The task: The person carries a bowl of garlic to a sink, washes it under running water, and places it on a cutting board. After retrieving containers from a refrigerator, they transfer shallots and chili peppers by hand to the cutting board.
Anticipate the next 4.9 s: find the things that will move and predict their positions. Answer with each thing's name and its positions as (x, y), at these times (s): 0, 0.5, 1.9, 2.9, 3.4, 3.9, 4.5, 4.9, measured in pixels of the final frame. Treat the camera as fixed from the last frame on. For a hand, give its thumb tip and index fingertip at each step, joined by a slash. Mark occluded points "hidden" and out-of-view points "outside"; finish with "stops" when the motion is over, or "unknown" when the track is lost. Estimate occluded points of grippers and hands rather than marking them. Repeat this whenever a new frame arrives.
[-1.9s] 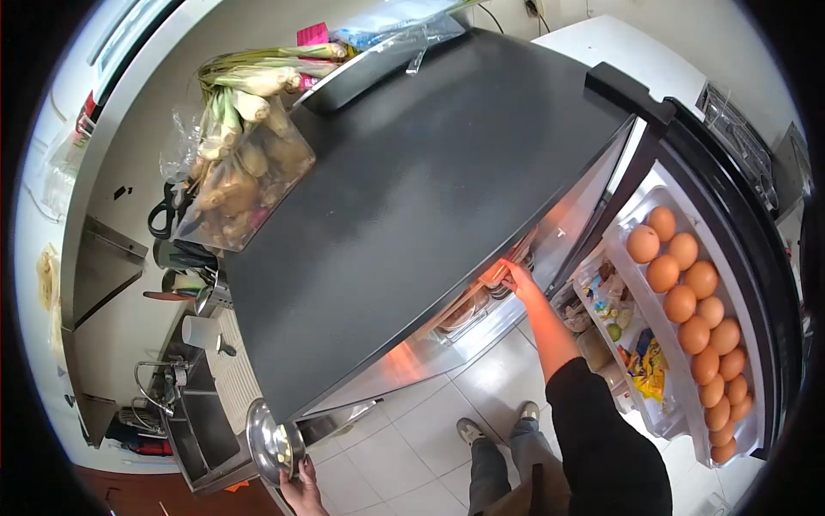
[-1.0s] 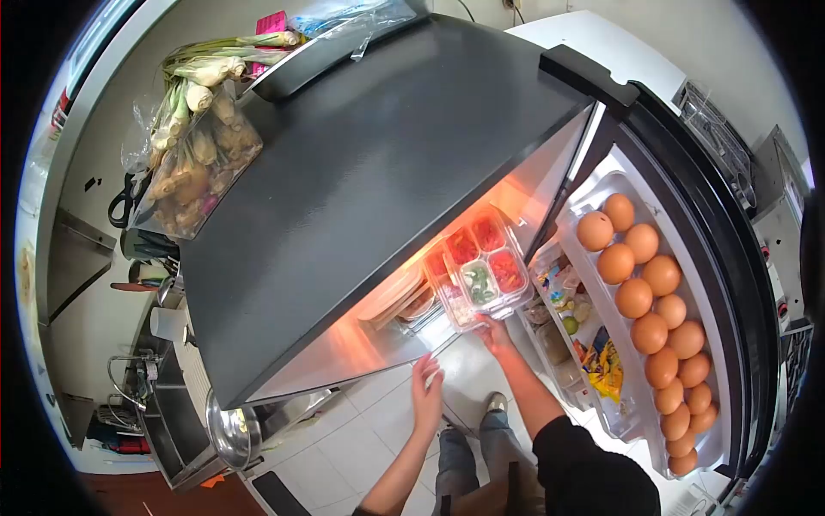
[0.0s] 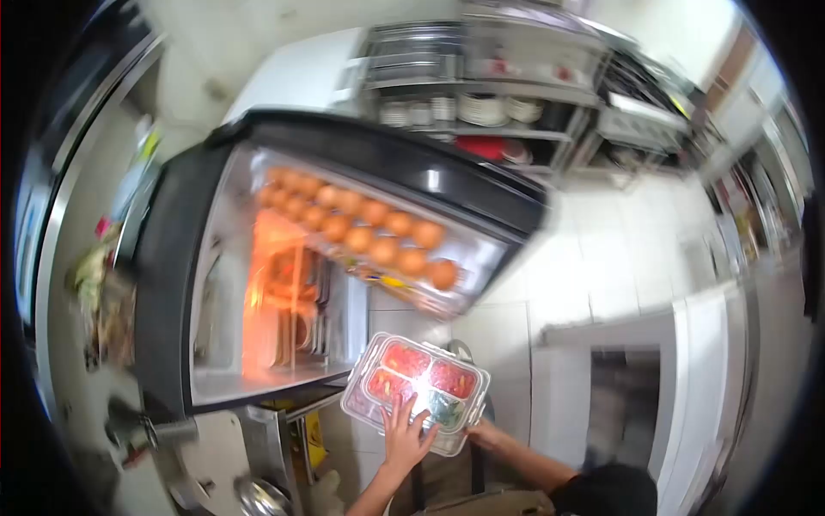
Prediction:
small four-compartment chili container: (423, 384) (598, 480) (696, 433) (725, 298) (722, 318) stops
large divided container of chilies and shallots: (393, 400) (551, 459) (679, 433) (684, 424) (684, 424) (682, 439) stops
large clear lid with white ring handle: (384, 396) (539, 439) (662, 422) (693, 427) (693, 427) (685, 440) (686, 440) (700, 443)
small clear lid with white clips: (423, 383) (598, 479) (696, 432) (724, 297) (721, 317) stops
left hand: (436, 427)/(426, 416) outside (727, 448)/(740, 430) (699, 299)/(681, 298) (688, 335)/(672, 339) (696, 379)/(690, 380) (652, 457)/(643, 460) (684, 463)/(669, 474)
right hand: (460, 429)/(455, 408) outside/(557, 502) (668, 490)/(670, 478) (747, 302)/(744, 302) (748, 336)/(752, 324) (679, 493)/(669, 492) (704, 475)/(696, 479) (688, 500)/(675, 502)

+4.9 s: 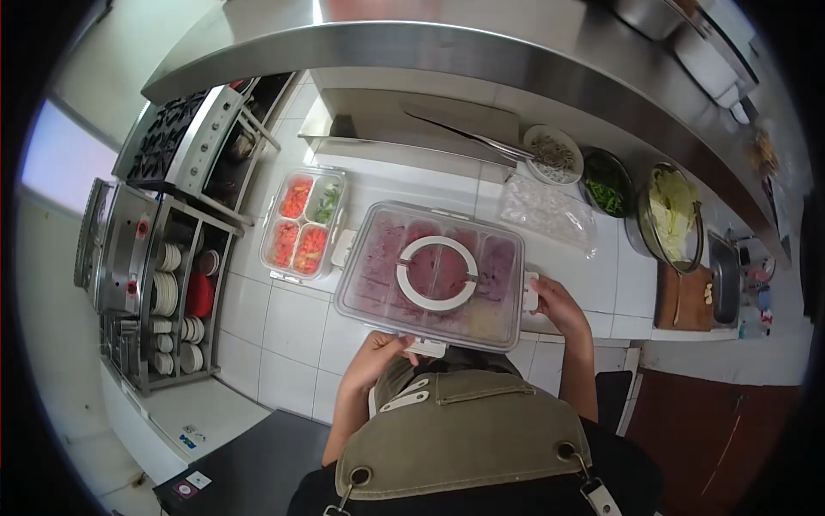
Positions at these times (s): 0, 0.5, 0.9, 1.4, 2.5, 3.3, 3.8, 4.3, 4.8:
large clear lid with white ring handle: (434, 273) (460, 184) (463, 172) (456, 173) (453, 174) (453, 174) (454, 174) (462, 172) (478, 185)
handful of peeled shallots: hidden hidden hidden hidden hidden (489, 275) (501, 276) (503, 278) (658, 305)
left hand: (410, 337)/(415, 355) (446, 148)/(460, 158) (448, 125)/(460, 133) (443, 132)/(456, 138) (446, 131)/(459, 143) (447, 130)/(459, 141) (446, 129)/(459, 141) (445, 128)/(457, 138) (435, 129)/(443, 140)
right hand: (535, 276)/(527, 290) (534, 270)/(530, 268) (518, 280)/(516, 259) (489, 294)/(496, 265) (480, 291)/(486, 269) (481, 291)/(485, 271) (488, 277)/(494, 267) (497, 256)/(494, 253) (668, 293)/(664, 287)

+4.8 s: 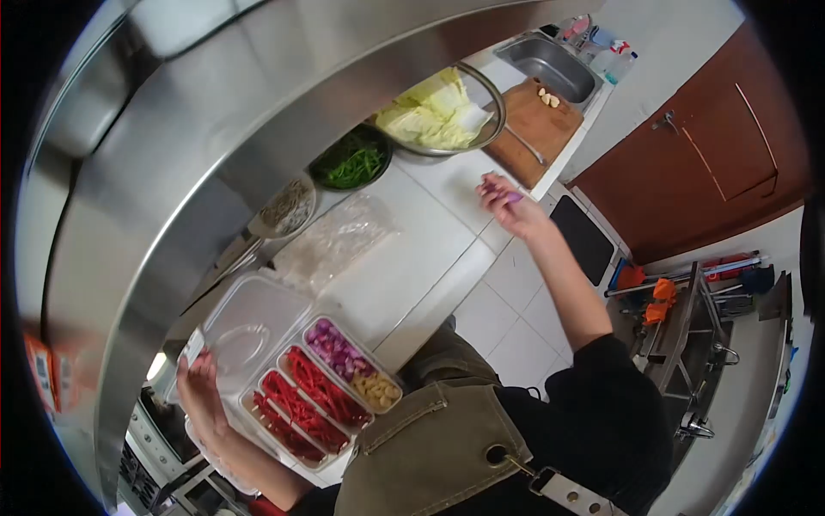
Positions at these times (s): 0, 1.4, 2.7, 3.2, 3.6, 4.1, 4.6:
large clear lid with white ring handle: (245, 338) (246, 329) (226, 377) (232, 369) (251, 342) (252, 335) (255, 335)
handful of peeled shallots: (500, 193) (545, 112) (537, 110) stops
few peeled shallots: hidden hidden (310, 354) (312, 351) (400, 280) (548, 115) (544, 115)
left hand: (179, 361)/(192, 350) (183, 371)/(189, 358) (190, 371)/(205, 356) (192, 374)/(209, 361) (192, 381)/(207, 374) (184, 376)/(195, 369) (189, 385)/(201, 382)
right hand: (495, 179)/(486, 178) (558, 106)/(558, 104) (328, 358)/(311, 359) (317, 356)/(305, 351) (400, 264)/(388, 276) (547, 121)/(547, 119) (531, 99)/(533, 96)

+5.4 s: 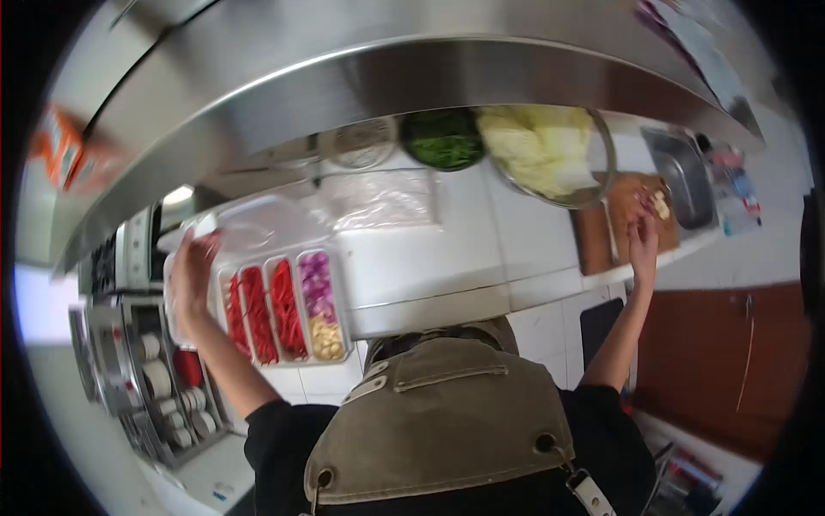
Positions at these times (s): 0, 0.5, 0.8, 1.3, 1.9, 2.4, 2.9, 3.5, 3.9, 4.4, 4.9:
large clear lid with white ring handle: (251, 228) (228, 240) (225, 242) (212, 252) (213, 279) (200, 265) (197, 258) (196, 260) stops
bunch of long red chilies: hidden hidden hidden hidden hidden hidden (270, 270) (267, 272) (300, 304) (293, 327) (283, 283)
left hand: (187, 235)/(203, 232) (189, 226)/(208, 226) (191, 226)/(212, 228) (193, 245)/(217, 247) (204, 287)/(222, 295) (186, 253)/(208, 253) stops
right hand: (632, 218)/(632, 210) (520, 238)/(522, 240) (374, 302)/(377, 289) (308, 328)/(308, 317) (325, 286)/(317, 286) (277, 289)/(265, 282) (273, 289)/(265, 285) (256, 286)/(255, 278) (284, 315)/(295, 303) (289, 334)/(287, 320) (269, 281)/(266, 275)

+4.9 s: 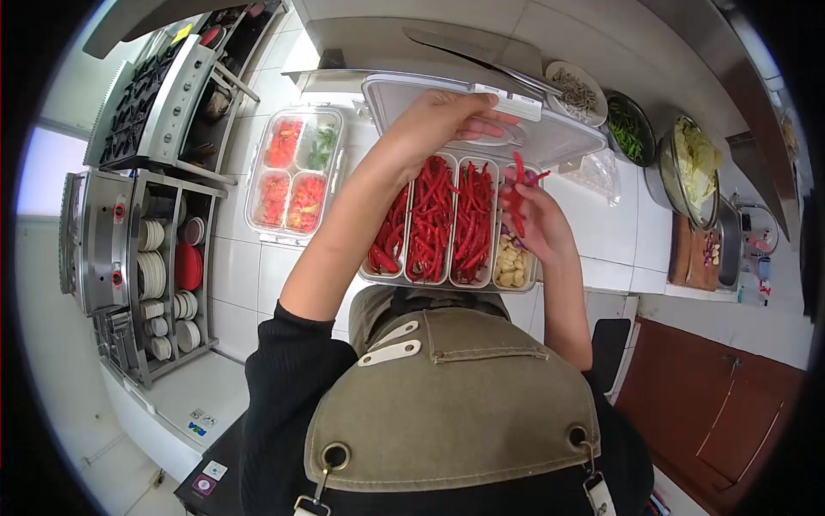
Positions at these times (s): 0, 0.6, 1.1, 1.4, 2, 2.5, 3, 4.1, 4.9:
large divided container of chilies and shallots: (450, 221) (450, 221) (450, 221) (450, 221) (450, 221) (450, 221) (450, 221) (427, 220) (423, 188)
large clear lid with white ring handle: (486, 121) (479, 110) (495, 107) (556, 114) (523, 130) (555, 161) (501, 204) (424, 216) (424, 180)
bunch of long red chilies: (518, 193) (460, 180) (461, 182) (582, 224) (709, 259) (703, 253) stops
left hand: (495, 96)/(504, 114) (496, 95)/(505, 113) (497, 93)/(505, 115) (486, 95)/(492, 114) (444, 122)/(437, 117) (470, 187)/(478, 206) (454, 279)/(458, 295) (338, 267)/(333, 251) (273, 241)/(285, 238)
right hand: (519, 185)/(505, 176) (451, 191)/(451, 172) (454, 195)/(450, 176) (593, 211)/(582, 206) (704, 262)/(706, 258) (697, 234)/(700, 227) (574, 228)/(560, 217) (527, 239)/(537, 230) (512, 149)/(526, 122)

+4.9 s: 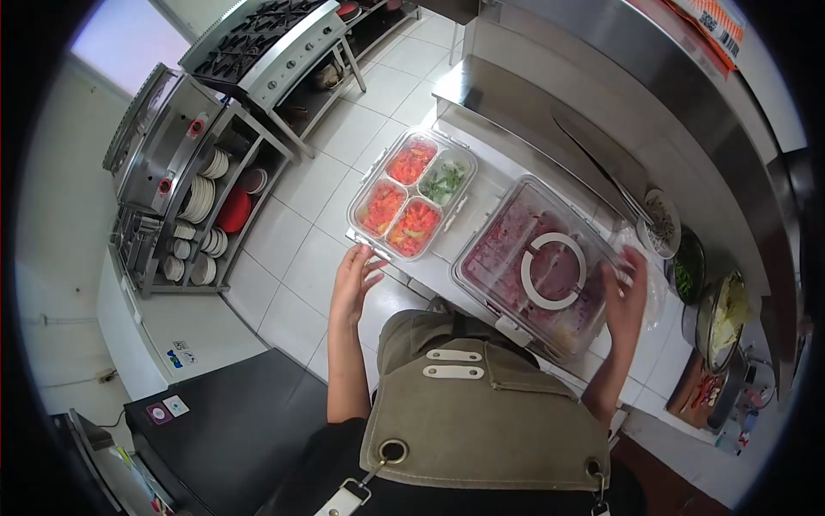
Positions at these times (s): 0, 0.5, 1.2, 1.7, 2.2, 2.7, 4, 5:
small clear lid with white clips: (412, 192) (412, 192) (411, 195) (406, 188) (449, 109) (491, 98) (545, 139) (544, 147)
left hand: (368, 248)/(377, 248) (341, 203)/(335, 199) (365, 173)/(368, 179) (340, 191)/(358, 184) (402, 234)/(403, 218) (432, 229)/(421, 226) (421, 238)/(415, 229) (403, 228)/(406, 217)
right hand: (608, 266)/(626, 247) (454, 199)/(468, 181) (420, 261)/(405, 219) (385, 244)/(364, 208) (467, 101)/(460, 102) (549, 86)/(521, 70) (630, 139)/(607, 113) (628, 143)/(604, 120)

